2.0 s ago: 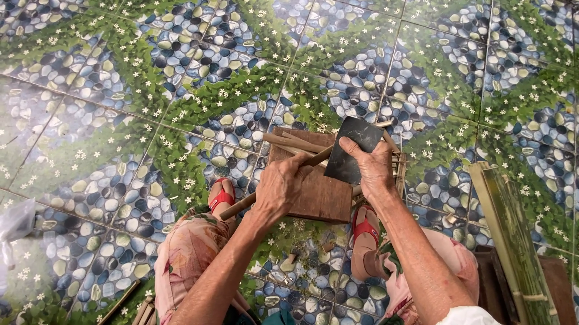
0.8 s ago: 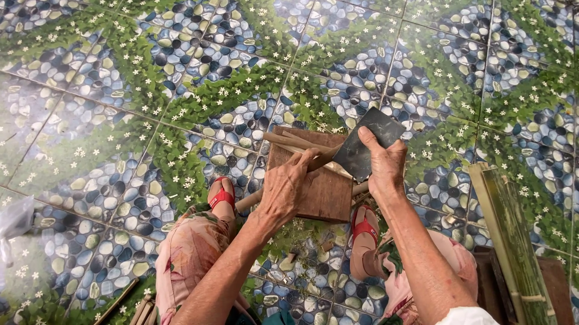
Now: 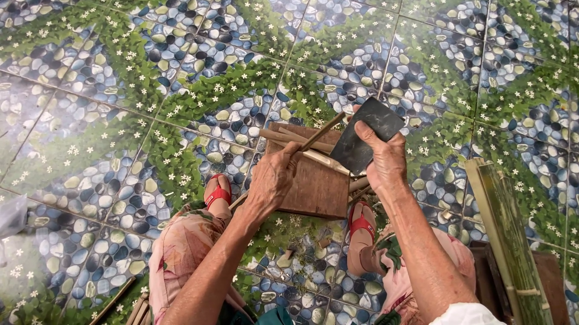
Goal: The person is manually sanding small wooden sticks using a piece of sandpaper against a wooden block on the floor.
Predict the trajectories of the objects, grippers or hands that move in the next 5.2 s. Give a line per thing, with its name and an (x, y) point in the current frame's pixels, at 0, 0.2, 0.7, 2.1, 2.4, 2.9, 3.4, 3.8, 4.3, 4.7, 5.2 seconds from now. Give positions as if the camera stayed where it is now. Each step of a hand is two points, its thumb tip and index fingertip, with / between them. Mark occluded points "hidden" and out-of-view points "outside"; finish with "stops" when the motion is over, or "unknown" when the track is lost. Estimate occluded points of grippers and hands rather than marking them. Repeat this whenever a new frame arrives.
black sandpaper sheet: (366, 135) (359, 135) (370, 131) (295, 194) (295, 193) (294, 193) (295, 190) (297, 182) (363, 139) (365, 139) (314, 168)
flat brown bamboo stick: (288, 161) (287, 170) (297, 174) (275, 165) (274, 163) (275, 165) (275, 162) (279, 155) (256, 134) (255, 133) (308, 127)
left hand: (300, 155)/(302, 150) (307, 157)/(310, 161) (316, 164)/(317, 175) (226, 111)/(246, 110) (229, 113)/(244, 104) (226, 111)/(242, 110) (222, 112)/(247, 111) (250, 122)/(261, 121) (218, 122)/(223, 119) (210, 124)/(218, 123) (283, 135)/(290, 132)
right hand: (358, 123)/(367, 111) (348, 132)/(358, 122) (362, 118)/(369, 117) (286, 197)/(287, 191) (289, 194)/(287, 188) (290, 190)/(288, 184) (290, 190)/(289, 183) (291, 185)/(292, 177) (363, 125)/(368, 126) (365, 120)/(371, 128) (304, 164)/(310, 156)

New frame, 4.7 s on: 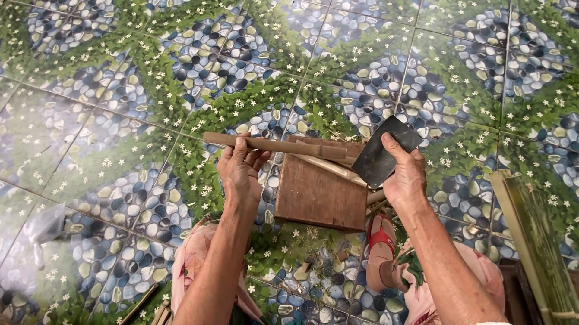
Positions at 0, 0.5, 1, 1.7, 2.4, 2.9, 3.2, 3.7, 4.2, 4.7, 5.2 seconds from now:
black sandpaper sheet: (386, 152) (335, 180) (367, 151) (338, 175) (326, 177) (330, 184) (336, 191) (338, 191) (332, 179) (334, 181) (369, 146)
flat brown bamboo stick: (279, 146) (329, 140) (340, 146) (322, 157) (324, 156) (324, 157) (330, 177) (331, 176) (334, 162) (332, 164) (312, 174)
left hand: (238, 138)/(245, 137) (304, 148)/(311, 145) (329, 157)/(331, 144) (313, 142)/(314, 137) (312, 135)/(314, 142) (317, 134)/(322, 134) (317, 136)/(319, 134) (321, 132)/(328, 131) (323, 128)/(323, 129) (339, 145)/(337, 140) (345, 150)/(341, 162)
right hand: (386, 133)/(392, 141) (324, 176)/(331, 168) (372, 140)/(372, 134) (332, 175)/(331, 149) (329, 185)/(322, 178) (326, 189)/(320, 185) (333, 191)/(325, 186) (334, 192)/(332, 189) (328, 179)/(329, 181) (327, 178)/(330, 180) (360, 134)/(364, 129)

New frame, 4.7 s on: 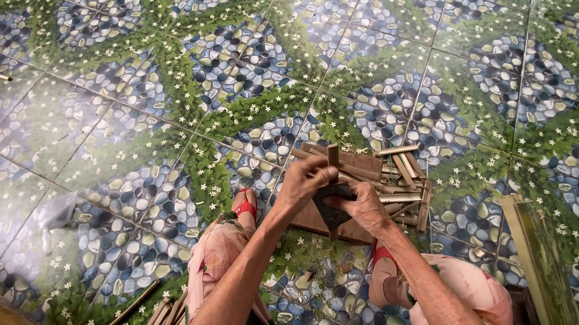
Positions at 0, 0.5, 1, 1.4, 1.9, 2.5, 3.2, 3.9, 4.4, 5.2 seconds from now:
black sandpaper sheet: (333, 205) (370, 173) (370, 177) (372, 179) (368, 177) (370, 180) (374, 175) (371, 176) (368, 174) (384, 167)
flat brown bamboo stick: (333, 190) (312, 196) (307, 202) (305, 205) (302, 204) (309, 201) (307, 202) (313, 196) (305, 200) (313, 195)
left hand: (341, 171)/(339, 165) (346, 176)/(342, 187) (348, 182)/(342, 194) (345, 186)/(342, 200) (343, 181)/(338, 197) (339, 181)/(339, 196) (346, 183)/(342, 198) (337, 174)/(339, 190) (340, 178)/(338, 192) (342, 178)/(341, 194)
right hand: (327, 201)/(329, 204) (363, 161)/(367, 156) (360, 164)/(364, 160) (363, 166)/(365, 164) (359, 163)/(362, 162) (357, 165)/(360, 162) (367, 163)/(368, 161) (365, 162)/(366, 162) (363, 162)/(366, 161) (381, 153)/(383, 154)

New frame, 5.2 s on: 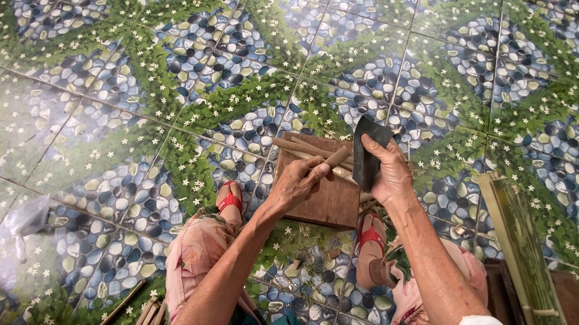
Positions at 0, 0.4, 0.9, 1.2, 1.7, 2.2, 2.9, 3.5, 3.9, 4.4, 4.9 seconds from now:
black sandpaper sheet: (369, 152) (367, 150) (313, 208) (315, 208) (335, 171) (331, 160) (326, 144) (355, 119) (350, 153) (334, 152) (334, 158)
flat brown bamboo stick: (299, 185) (295, 174) (294, 176) (296, 179) (276, 148) (148, 205) outside (182, 284) stops
flat brown bamboo stick: (306, 150) (306, 150) (306, 150) (306, 150) (306, 150) (306, 150) (306, 150) (306, 150) (306, 150) (338, 143) (341, 139)
left hand: (327, 166)/(327, 182) (315, 154)/(321, 168) (272, 129)/(281, 130) (267, 123)/(283, 134) (284, 131)/(282, 120) (138, 186)/(136, 178) (138, 323)/(141, 306) (261, 135)/(260, 119) (292, 120)/(296, 109) (292, 130)/(298, 121) (285, 129)/(275, 118)
right hand: (365, 138)/(368, 139) (366, 135)/(370, 136) (303, 210)/(312, 209) (304, 205)/(312, 205) (327, 169)/(330, 162) (324, 156)/(332, 157) (318, 139)/(322, 127) (354, 110)/(358, 107) (338, 142)/(348, 143) (335, 155)/(338, 147) (330, 162)/(337, 158)

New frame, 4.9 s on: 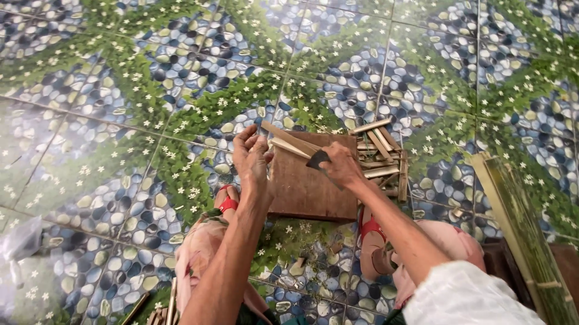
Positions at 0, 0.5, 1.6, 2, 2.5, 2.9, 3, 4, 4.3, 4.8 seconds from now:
black sandpaper sheet: (318, 160) (326, 183) (306, 185) (302, 197) (300, 197) (308, 192) (316, 186) (355, 138) (366, 137) (368, 137)
flat brown bamboo stick: (304, 148) (269, 155) (250, 165) (264, 171) (258, 167) (273, 163) (276, 163) (329, 189) (341, 189) (350, 194)
left hand: (263, 137)/(253, 127) (259, 125)/(260, 121) (290, 129)/(297, 126) (268, 123)/(288, 122) (275, 125)/(287, 117) (297, 139)/(304, 140) (296, 139)/(303, 141) (329, 168)/(339, 157) (337, 183)/(343, 169) (341, 188)/(345, 172)
right hand: (314, 164)/(321, 159) (317, 179)/(319, 173) (303, 183)/(302, 182) (293, 200)/(295, 196) (294, 196)/(298, 194) (299, 192)/(301, 185) (303, 188)/(305, 177) (348, 119)/(356, 117) (359, 117)/(365, 119) (364, 115)/(365, 123)

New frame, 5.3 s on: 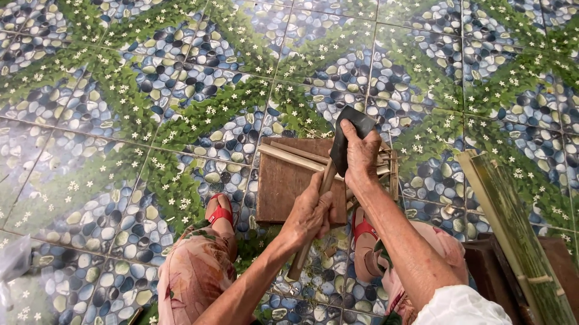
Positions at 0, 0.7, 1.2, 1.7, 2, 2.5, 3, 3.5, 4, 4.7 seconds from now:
black sandpaper sheet: (349, 138) (346, 142) (341, 143) (347, 143) (348, 142) (346, 140) (348, 142) (341, 146) (343, 145) (338, 152)
flat brown bamboo stick: (317, 209) (320, 212) (308, 206) (305, 203) (305, 204) (299, 188) (292, 187) (288, 186) (287, 184) (272, 192)
left hand: (328, 193)/(331, 173) (330, 192)/(331, 173) (326, 181)/(324, 162) (316, 183)/(324, 167) (315, 186)/(324, 169) (312, 178)/(315, 171) (306, 175)/(307, 170) (305, 173)/(305, 169) (302, 175)/(303, 171) (299, 177)/(302, 170)
right hand: (345, 120)/(348, 124) (343, 123)/(346, 129) (338, 127)/(344, 128) (337, 123)/(340, 121) (338, 124)/(342, 122) (338, 122)/(339, 118) (340, 127)/(345, 116) (335, 127)/(328, 117) (330, 130)/(325, 119) (327, 136)/(328, 126)

